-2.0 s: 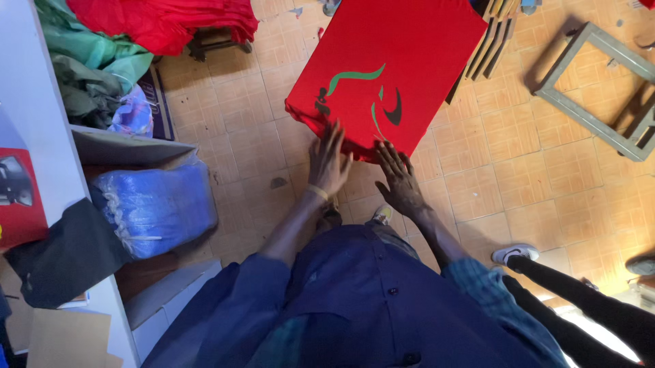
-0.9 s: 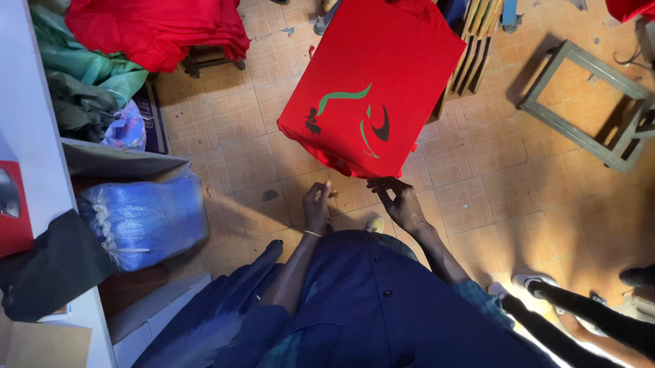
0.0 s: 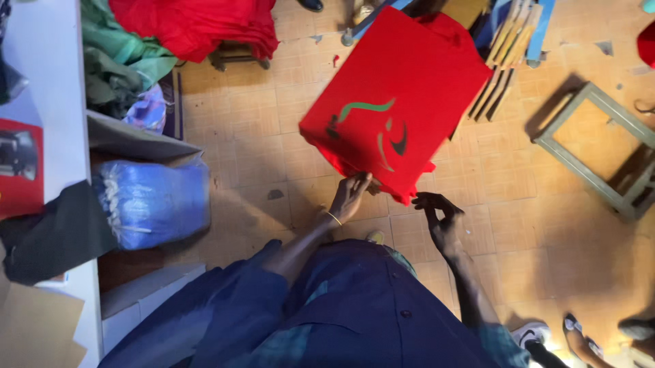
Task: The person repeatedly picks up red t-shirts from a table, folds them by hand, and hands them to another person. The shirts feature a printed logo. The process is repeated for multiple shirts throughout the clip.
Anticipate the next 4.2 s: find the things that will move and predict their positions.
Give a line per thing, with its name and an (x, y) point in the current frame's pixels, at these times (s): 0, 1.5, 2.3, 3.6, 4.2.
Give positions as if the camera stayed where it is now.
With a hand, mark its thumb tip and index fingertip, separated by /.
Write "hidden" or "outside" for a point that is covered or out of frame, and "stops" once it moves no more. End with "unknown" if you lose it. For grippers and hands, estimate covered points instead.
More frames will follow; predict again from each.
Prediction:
left hand: (373, 174)/(377, 185) (396, 199)/(400, 179) (361, 148)/(397, 140) (446, 223)/(459, 198) (426, 194)/(449, 192)
right hand: (425, 198)/(415, 196) (397, 209)/(397, 197) (409, 219)/(404, 210) (500, 193)/(466, 175) (524, 215)/(481, 185)

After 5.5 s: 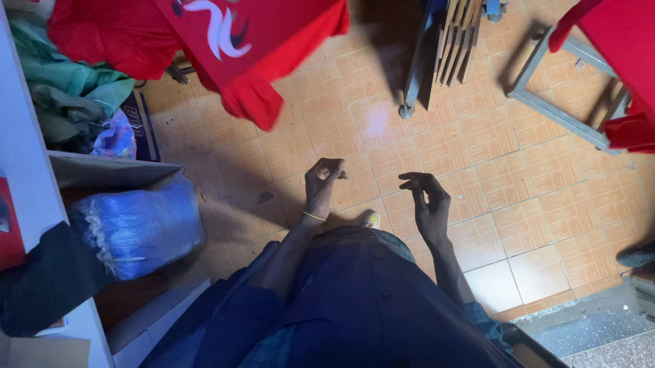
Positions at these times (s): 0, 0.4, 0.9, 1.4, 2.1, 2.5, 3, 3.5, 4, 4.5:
left hand: (346, 161)/(342, 168) (348, 163)/(346, 165) (356, 167)/(361, 179) (397, 213)/(430, 213) (327, 147)/(331, 156) (359, 169)/(357, 188) (358, 165)/(368, 175) (362, 172)/(364, 164) (385, 190)/(380, 180) (372, 182)/(377, 177)
right hand: (413, 177)/(401, 175) (395, 183)/(386, 183) (394, 185)/(387, 188) (406, 182)/(382, 178) (422, 175)/(424, 172) (403, 176)/(405, 183) (396, 182)/(399, 188) (403, 179)/(396, 186) (397, 181)/(392, 188) (394, 183)/(390, 189)

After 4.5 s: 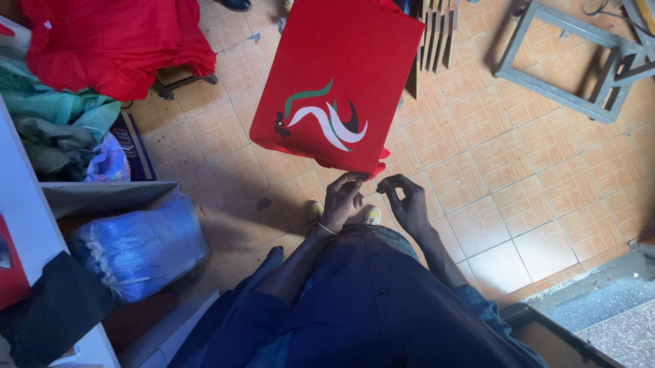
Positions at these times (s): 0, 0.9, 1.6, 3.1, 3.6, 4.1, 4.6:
left hand: (363, 181)/(367, 176) (300, 146)/(298, 135) (327, 156)/(328, 166) (357, 179)/(365, 196) (362, 180)/(370, 179) (359, 179)/(368, 181) (350, 171)/(364, 200)
right hand: (383, 180)/(379, 187) (439, 159)/(441, 149) (412, 172)/(412, 168) (374, 190)/(376, 193) stops

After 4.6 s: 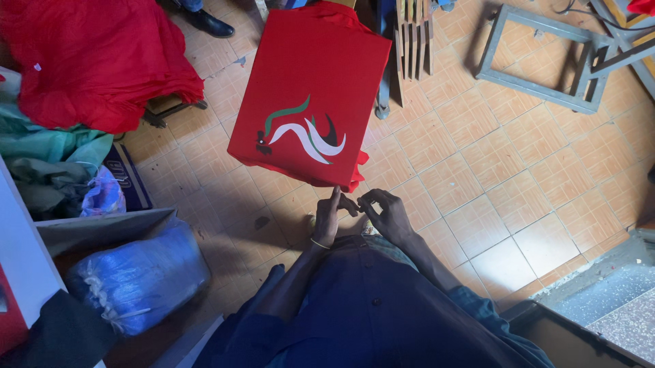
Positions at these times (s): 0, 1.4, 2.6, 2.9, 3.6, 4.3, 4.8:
left hand: (337, 185)/(354, 213) (336, 185)/(339, 188) (331, 185)/(343, 182) (337, 186)/(344, 186) (337, 189)/(343, 184) (338, 185)/(349, 197) (338, 185)/(349, 188)
right hand: (358, 201)/(359, 203) (369, 194)/(369, 195) (367, 194)/(366, 194) (367, 194)/(367, 192) (366, 195)/(366, 198) (364, 198)/(361, 198) (362, 199)/(357, 202)

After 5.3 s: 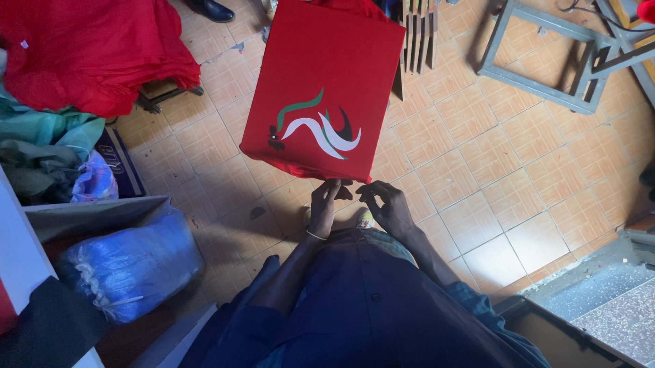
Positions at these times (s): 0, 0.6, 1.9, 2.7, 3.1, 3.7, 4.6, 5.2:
left hand: (340, 178)/(350, 180) (342, 181)/(349, 179) (341, 182)/(346, 176) (350, 188)/(357, 183) (355, 188)/(349, 176) (364, 198)/(380, 187) (359, 188)/(362, 184) (313, 171)/(306, 167)
right hand: (363, 192)/(359, 195) (364, 192)/(359, 198) (365, 193)/(358, 196) (359, 196)/(353, 201) (363, 193)/(355, 193) (370, 197)/(357, 188) (361, 196)/(361, 197) (343, 187)/(339, 178)

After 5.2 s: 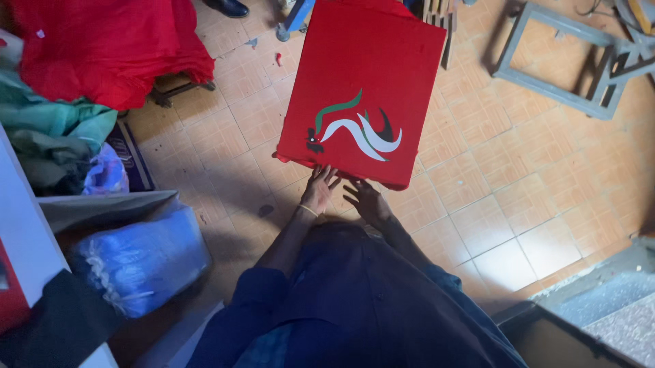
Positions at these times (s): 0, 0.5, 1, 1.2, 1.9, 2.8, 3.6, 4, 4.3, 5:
red t-shirt with printed logo: (363, 97) (344, 115) (347, 121) (360, 111) (355, 119) (336, 208) (610, 246) outside outside outside
left hand: (328, 169)/(322, 165) (314, 169)/(312, 171) (242, 149)/(244, 163) (272, 82)/(285, 86) (276, 117)/(292, 132) (184, 202)/(194, 193) (572, 148)/(571, 131) outside outside outside
right hand: (360, 186)/(356, 177) (357, 182)/(355, 181) (406, 204)/(400, 202) (428, 139)/(417, 138) (411, 160)/(398, 171) (452, 236)/(452, 243) outside outside outside outside

